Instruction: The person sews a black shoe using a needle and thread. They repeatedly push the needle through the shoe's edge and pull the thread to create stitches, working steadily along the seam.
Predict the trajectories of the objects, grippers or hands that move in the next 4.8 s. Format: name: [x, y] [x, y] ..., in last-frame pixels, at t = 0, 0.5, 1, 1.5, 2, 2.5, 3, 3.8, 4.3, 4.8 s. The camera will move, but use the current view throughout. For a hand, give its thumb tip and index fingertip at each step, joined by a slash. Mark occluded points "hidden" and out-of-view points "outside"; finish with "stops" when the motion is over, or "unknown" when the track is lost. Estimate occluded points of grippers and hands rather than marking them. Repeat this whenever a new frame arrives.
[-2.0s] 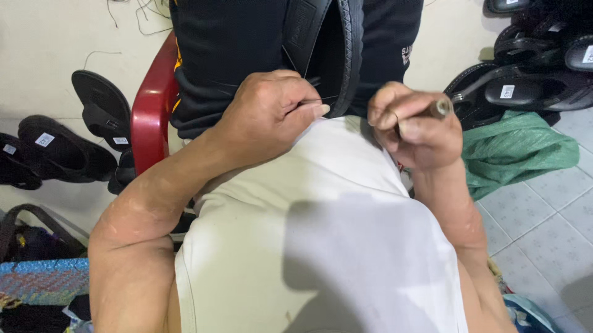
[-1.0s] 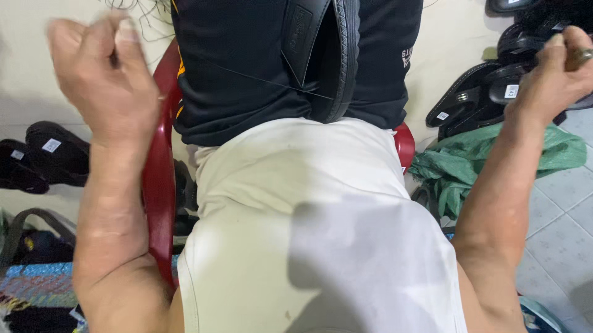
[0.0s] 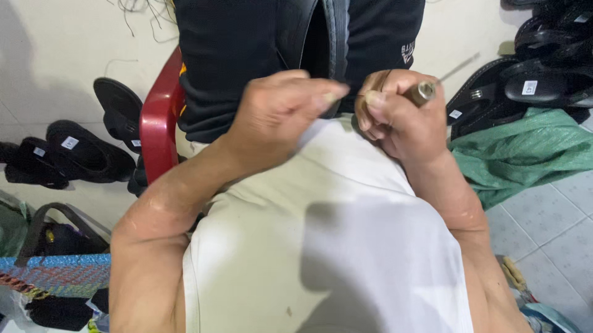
wooden-handled sewing awl: [423, 92] [379, 112] [372, 103] [364, 93] [354, 92] [357, 93] [405, 128] [444, 96] [389, 115] outside
black sewing thread: [359, 94] [295, 93] [321, 94] [314, 97] [304, 101] [325, 93] [325, 85] [327, 102] [323, 121] [317, 88]
left hand: [329, 98]/[344, 88] [90, 69]/[70, 69] [333, 107]/[323, 70] [328, 105]/[324, 64] [300, 105]/[301, 113] [320, 98]/[324, 103] [320, 82]/[321, 58] [318, 106]/[307, 118] [313, 125]/[298, 139] [262, 75]/[231, 116]
right hand: [368, 98]/[386, 119] [369, 118]/[372, 102] [379, 100]/[370, 101] [362, 86]/[342, 87] [355, 90]/[358, 88] [360, 98]/[357, 87] [368, 139]/[391, 110] [395, 121]/[370, 113] [333, 108]/[333, 94] outside

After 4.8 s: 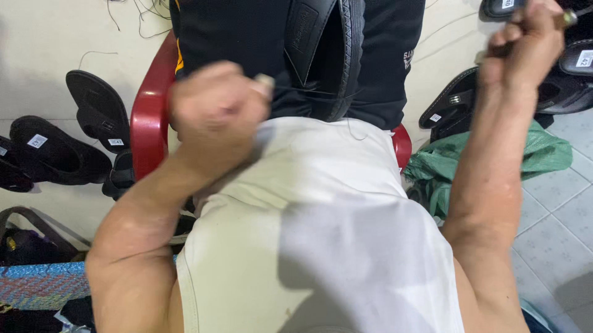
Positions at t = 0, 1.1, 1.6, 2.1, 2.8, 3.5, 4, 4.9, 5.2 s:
black sandal: [327, 51] [327, 51] [327, 51] [327, 51] [334, 39] [331, 34] [331, 34] [331, 26] [330, 28]
wooden-handled sewing awl: [565, 19] [427, 67] [425, 108] [370, 103] [382, 94] [361, 92] [370, 94] [431, 132] [453, 69]
black sewing thread: [313, 92] [319, 83] [297, 93] [322, 90] [322, 90] [325, 93] [336, 86] [367, 99] [361, 92]
left hand: [266, 78]/[235, 119] [308, 99]/[297, 122] [227, 80]/[226, 98] [317, 121]/[306, 73] [338, 106]/[334, 58] [310, 96]/[323, 99] [326, 92]/[330, 96] [336, 72]/[323, 90] [330, 91]/[321, 109]
right hand: [526, 7]/[536, 14] [388, 81]/[394, 103] [433, 133]/[403, 94] [371, 107]/[368, 100] [381, 89]/[368, 90] [360, 93]/[363, 93] [368, 96]/[372, 90] [384, 132]/[385, 132] [399, 94]/[375, 77]

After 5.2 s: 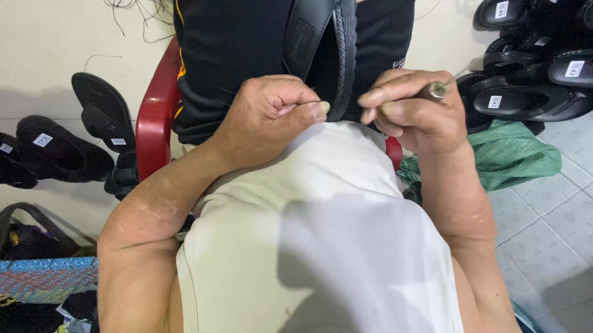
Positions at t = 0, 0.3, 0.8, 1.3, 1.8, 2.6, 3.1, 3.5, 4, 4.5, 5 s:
wooden-handled sewing awl: [435, 91] [425, 80] [542, 43] [426, 91] [414, 80] [367, 104] [380, 98] [355, 87] [357, 88] [361, 94] [391, 127]
black sewing thread: [352, 107] [347, 95] [306, 86] [324, 96] [310, 94] [300, 92] [326, 91] [323, 89] [319, 85] [330, 92] [326, 87]
left hand: [324, 107]/[316, 122] [323, 103]/[315, 117] [173, 30]/[172, 77] [308, 115]/[299, 114] [298, 98]/[297, 122] [247, 88]/[236, 65] [339, 112]/[331, 63] [324, 107]/[325, 60] [294, 78]/[312, 77] [324, 97]/[321, 99] [305, 78]/[310, 68]
right hand: [387, 111]/[365, 94] [369, 69]/[371, 80] [515, 30]/[518, 28] [404, 92]/[377, 79] [376, 89]/[381, 107] [371, 108]/[366, 99] [386, 96]/[367, 92] [352, 79]/[338, 90] [352, 87]/[356, 84] [361, 98]/[363, 86] [351, 119]/[372, 100]

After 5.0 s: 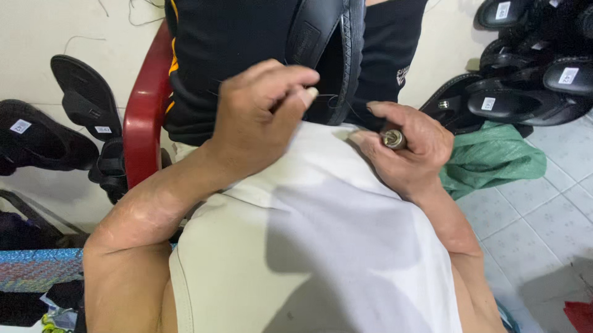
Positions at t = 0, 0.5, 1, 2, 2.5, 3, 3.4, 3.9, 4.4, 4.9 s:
black sandal: [330, 51] [333, 52] [335, 44] stops
wooden-handled sewing awl: [393, 139] [442, 128] [373, 122] [425, 97] [444, 71] [433, 110] [443, 110] [377, 109] [381, 103] [370, 93]
black sewing thread: [330, 96] [351, 105] [327, 115] [321, 98] [380, 77] [389, 94] [263, 87] [330, 93] stops
left hand: [310, 88]/[315, 78] [327, 105]/[321, 108] [325, 121]/[309, 135] [307, 96]/[283, 85] [318, 80]/[323, 97] [338, 99]/[355, 97] [68, 48]/[75, 61] [340, 117]/[326, 72] [350, 115]/[337, 68] [342, 111]/[340, 61]
right hand: [352, 127]/[374, 109] [403, 141]/[387, 130] [328, 114]/[327, 112] [387, 93]/[372, 81] [414, 74]/[396, 83] [380, 117]/[392, 138] [450, 127]/[422, 90] [377, 115]/[378, 103] [391, 106]/[381, 100] [379, 91]/[364, 89]

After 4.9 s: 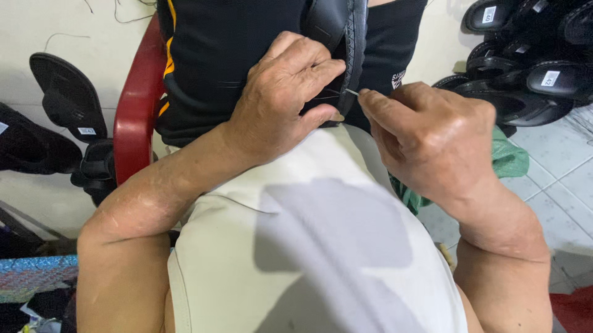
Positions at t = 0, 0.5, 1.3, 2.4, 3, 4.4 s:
wooden-handled sewing awl: [371, 98] [367, 97] [376, 103] [448, 97] outside [432, 75]
black sewing thread: [330, 94] [334, 100] [343, 95] [332, 99] [343, 88] [346, 89]
left hand: [341, 115]/[342, 67] [332, 109]/[316, 117] [334, 100]/[336, 103] [334, 106]/[319, 120] [323, 92]/[304, 121] [316, 76]/[312, 112]
right hand: [379, 96]/[365, 94] [369, 96]/[371, 96] [380, 108]/[378, 104] [410, 120]/[391, 111] outside/[499, 16] [383, 71]/[394, 93]

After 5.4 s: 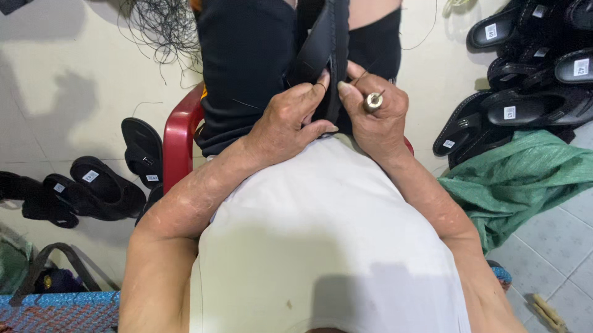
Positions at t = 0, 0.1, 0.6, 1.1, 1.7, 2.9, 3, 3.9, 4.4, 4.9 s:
black sandal: [324, 54] [324, 58] [316, 59] [316, 59] [325, 55] [321, 46] [319, 42] [318, 27] [321, 17] [314, 28]
wooden-handled sewing awl: [373, 101] [374, 101] [394, 120] [354, 103] [369, 91] [337, 81] [342, 81] [345, 69] [359, 79] [390, 96]
black sewing thread: [321, 86] [321, 87] [378, 93] [292, 99] [327, 97] [327, 97] [327, 97] [324, 83] [335, 87] [322, 88]
left hand: [335, 127]/[330, 73] [334, 128]/[330, 73] [339, 116]/[335, 116] [202, 73]/[170, 60] [335, 108]/[321, 62] [329, 106]/[319, 56] [325, 100]/[319, 61] [314, 71]/[309, 65] [318, 64]/[320, 62] [298, 59]/[298, 53]
right hand: [343, 83]/[356, 105] [345, 82]/[356, 104] [364, 96]/[365, 118] [357, 112]/[353, 98] [366, 86]/[355, 88] [346, 79]/[337, 79] [349, 81]/[342, 80] [342, 72]/[346, 67] [355, 86]/[361, 76] [354, 112]/[372, 83]

